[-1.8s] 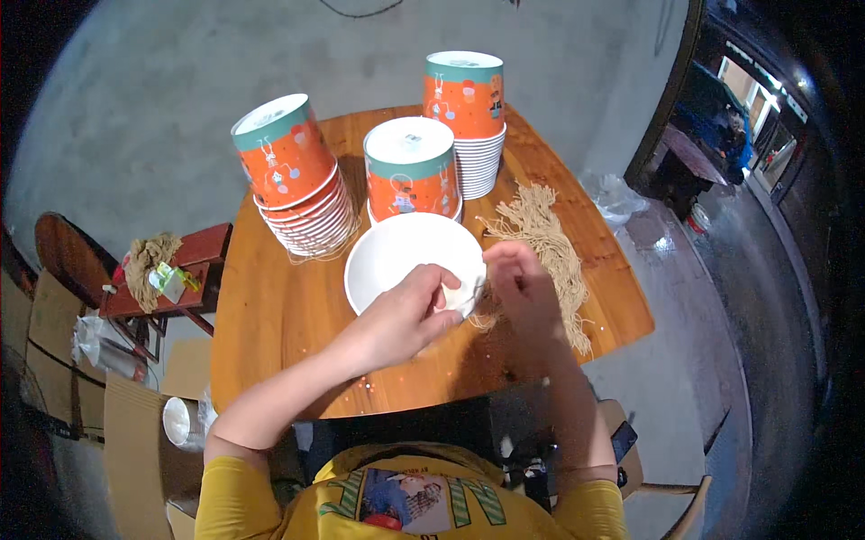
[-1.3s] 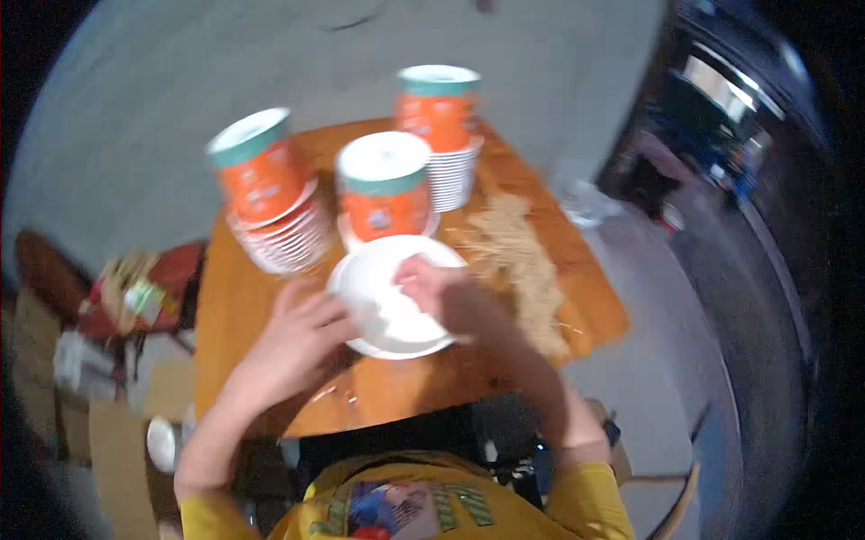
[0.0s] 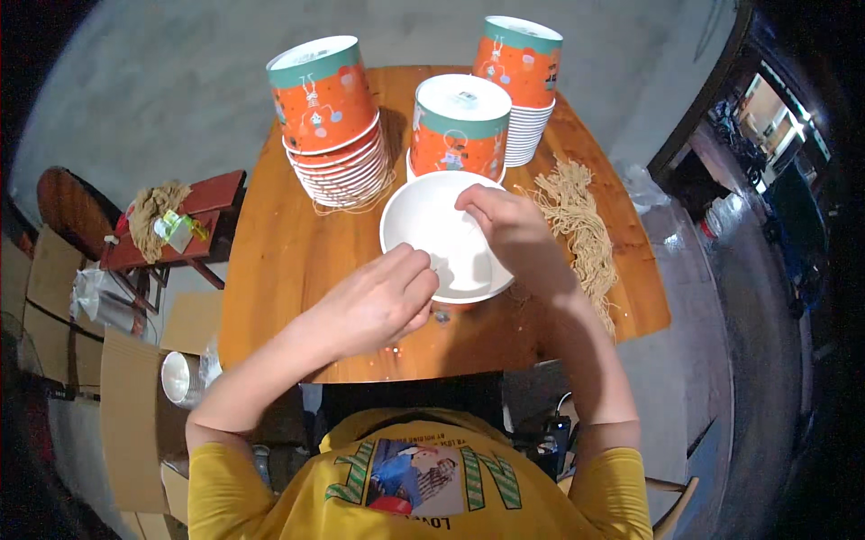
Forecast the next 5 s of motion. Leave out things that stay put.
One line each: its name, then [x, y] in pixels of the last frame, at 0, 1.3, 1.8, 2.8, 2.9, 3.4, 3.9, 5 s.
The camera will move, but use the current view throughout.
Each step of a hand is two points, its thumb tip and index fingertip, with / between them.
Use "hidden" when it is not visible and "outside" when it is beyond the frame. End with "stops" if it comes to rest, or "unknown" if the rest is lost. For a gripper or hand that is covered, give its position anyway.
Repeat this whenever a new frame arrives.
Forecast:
orange paper bucket with white interior: [446, 238] [381, 215] stops
piece of jute twine: [453, 227] [433, 208] [473, 223] [454, 217] [453, 217] [454, 215] stops
left hand: [417, 303]/[420, 286] [454, 278]/[450, 224] [458, 307]/[462, 298] [416, 289]/[420, 270] [411, 264]/[408, 249] [411, 256]/[404, 244] [412, 255]/[405, 243] [417, 227]/[411, 234]
right hand: [470, 208]/[469, 203] [505, 195]/[484, 194] [508, 219]/[492, 214] [452, 288]/[456, 287] [454, 283]/[461, 283] [446, 263]/[457, 264] [443, 266]/[455, 268] [440, 258]/[450, 258]

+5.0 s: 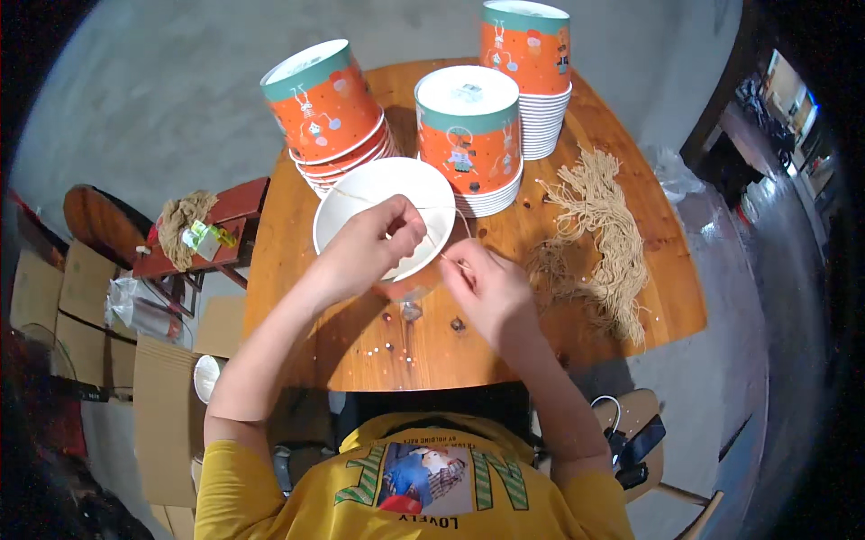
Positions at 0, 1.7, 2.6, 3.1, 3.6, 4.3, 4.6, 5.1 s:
orange paper bucket with white interior: [384, 221] [408, 233] stops
piece of jute twine: [458, 213] [476, 245] [472, 242] [469, 250] stops
left hand: [422, 233]/[418, 240] [468, 253]/[467, 260] [461, 259]/[465, 243] [463, 263]/[458, 232] [457, 264]/[459, 244] [455, 265]/[449, 254] stops
right hand: [449, 266]/[459, 265] [488, 250]/[487, 242] [488, 250]/[492, 238] [472, 259]/[481, 255] [470, 259]/[478, 257] stops

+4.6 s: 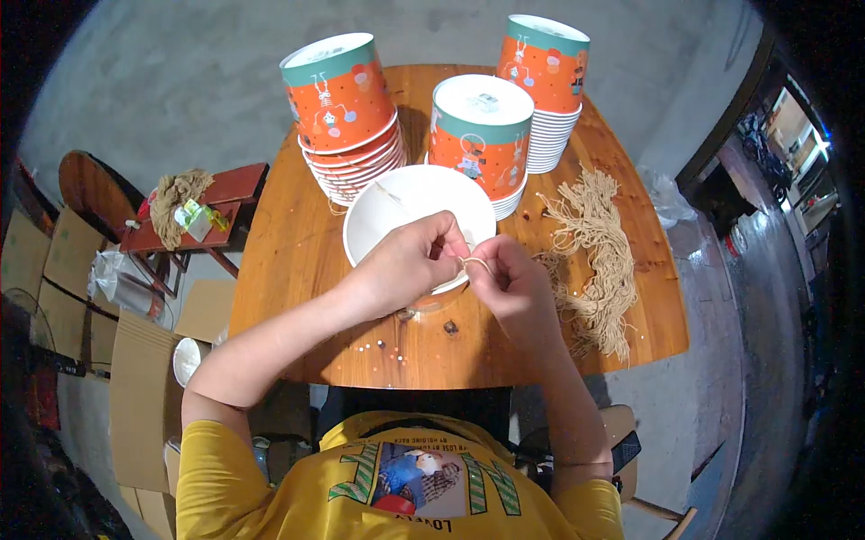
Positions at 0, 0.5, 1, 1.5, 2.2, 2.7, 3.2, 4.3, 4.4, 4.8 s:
left hand: [459, 269]/[458, 258] [456, 269]/[452, 260] [463, 274]/[461, 241] [461, 272]/[461, 239] [471, 269]/[468, 243] [457, 264]/[459, 259] [462, 270]/[470, 248] [466, 251]/[461, 256] stops

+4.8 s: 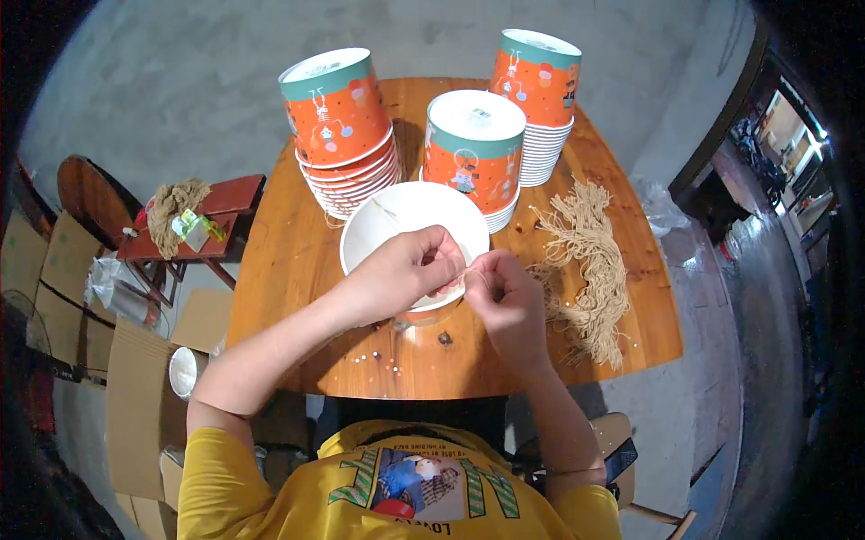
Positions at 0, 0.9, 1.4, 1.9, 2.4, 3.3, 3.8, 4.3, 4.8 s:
piece of jute twine: [468, 271] [478, 274] [472, 275] [473, 274] [469, 272] [468, 269] [475, 270] [483, 255] [469, 266]
left hand: [463, 266]/[454, 271] [465, 274]/[462, 276] [464, 277]/[465, 276] [465, 275]/[463, 275] [464, 273]/[461, 265] [456, 254]/[459, 254] [464, 275]/[463, 271] [473, 256]/[467, 261] [469, 274]/[473, 276]
right hand: [469, 277]/[477, 277] [480, 279]/[486, 277] [470, 282]/[478, 282] [473, 285]/[484, 273] [475, 278]/[478, 276] [480, 272]/[486, 270] [486, 269]/[492, 270] [497, 294]/[498, 285] [483, 261]/[482, 255]

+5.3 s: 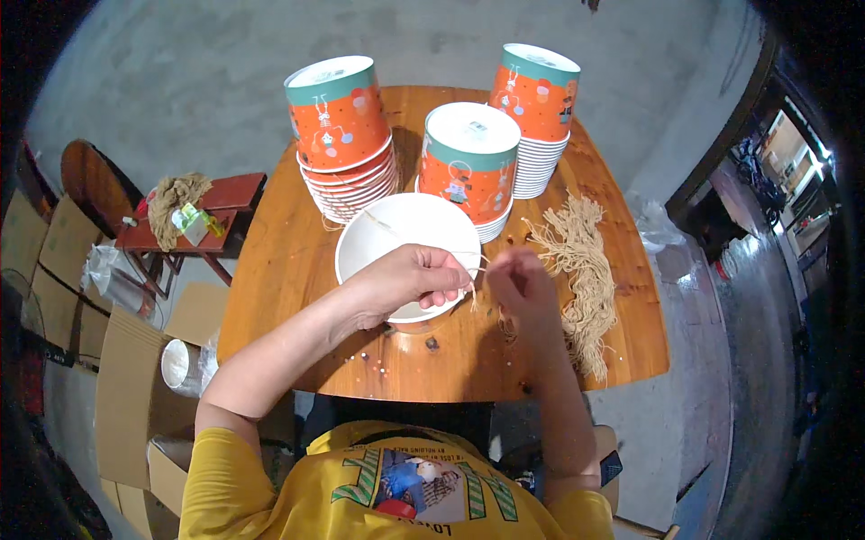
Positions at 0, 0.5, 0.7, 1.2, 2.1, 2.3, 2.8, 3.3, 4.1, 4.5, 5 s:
orange paper bucket with white interior: [408, 258] [411, 260] [410, 261] [408, 258] [418, 260] [419, 259] [431, 254] stops
left hand: [465, 278]/[466, 289] [472, 279]/[469, 288] [472, 279]/[470, 289] [470, 280]/[467, 288] [466, 295]/[470, 271] [464, 294]/[468, 270] [465, 303]/[477, 283] [459, 294]/[458, 289] [466, 294]/[466, 286] [465, 297]/[466, 282] [473, 292]/[467, 263]
right hand: [484, 276]/[490, 271] [473, 302]/[487, 297] [480, 295]/[492, 293] [487, 306]/[494, 306] [491, 288]/[497, 283] [479, 290]/[490, 288] [474, 296]/[486, 289] [475, 297]/[486, 289] [478, 298]/[489, 294] [481, 300]/[489, 300] [496, 295]/[496, 291]

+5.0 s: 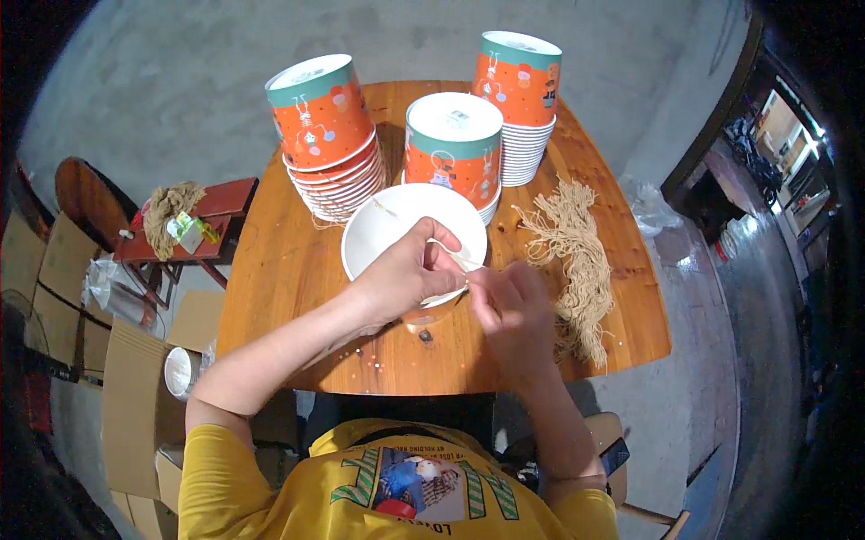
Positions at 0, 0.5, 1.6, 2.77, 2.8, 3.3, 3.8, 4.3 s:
piece of jute twine: [458, 258] [476, 281] stops
left hand: [461, 281]/[454, 253] [469, 281]/[459, 262] [465, 282]/[458, 266] [455, 295]/[457, 285] [455, 296]/[457, 283] [459, 292]/[458, 278] [456, 291]/[454, 278] [451, 300]/[448, 284]
right hand: [486, 284]/[484, 279] [482, 282]/[484, 285] [475, 291]/[487, 286] [473, 308]/[481, 289] [470, 312]/[479, 289] [471, 309]/[481, 295] [471, 314]/[486, 299] [472, 325]/[488, 313]

